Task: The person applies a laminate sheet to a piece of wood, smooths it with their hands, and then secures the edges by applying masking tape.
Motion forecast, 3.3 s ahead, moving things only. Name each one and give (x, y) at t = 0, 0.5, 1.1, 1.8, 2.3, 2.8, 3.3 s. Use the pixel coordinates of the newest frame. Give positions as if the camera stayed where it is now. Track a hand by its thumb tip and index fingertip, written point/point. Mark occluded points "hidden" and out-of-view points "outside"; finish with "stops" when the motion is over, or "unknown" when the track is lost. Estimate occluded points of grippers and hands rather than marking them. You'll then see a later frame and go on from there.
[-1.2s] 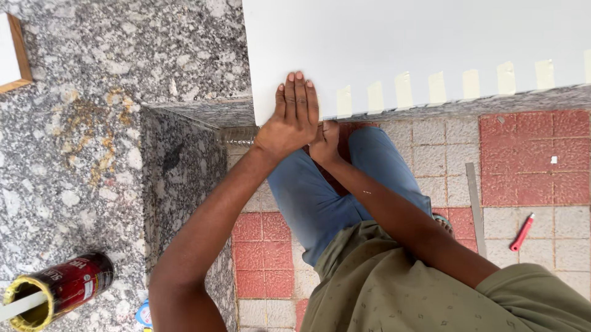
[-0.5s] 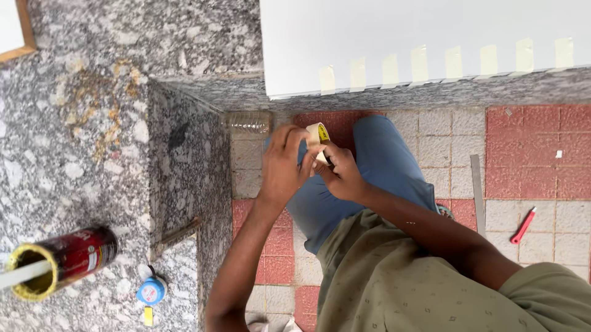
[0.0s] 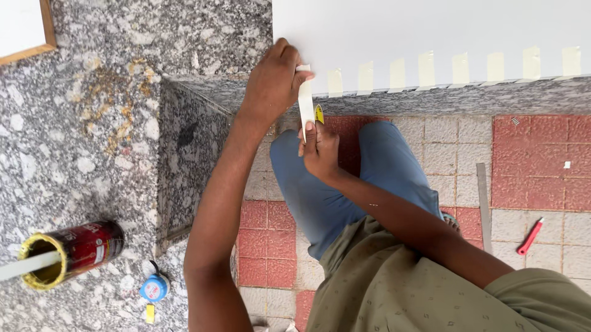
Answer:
roll of masking tape: (314, 123) (305, 115) (306, 132) (296, 118) (329, 133) (357, 146) (561, 134)
left hand: (310, 72)/(288, 56) (298, 93)/(299, 67) (301, 127)/(283, 97) (285, 72)/(263, 45) (281, 89)/(283, 67) (273, 82)/(276, 64) (290, 168)/(271, 133)
right hand: (306, 121)/(300, 134) (305, 96)/(295, 105) (297, 143)/(294, 146) (289, 113)/(283, 128) (284, 92)/(275, 106) (358, 127)/(351, 141) outside/(573, 116)

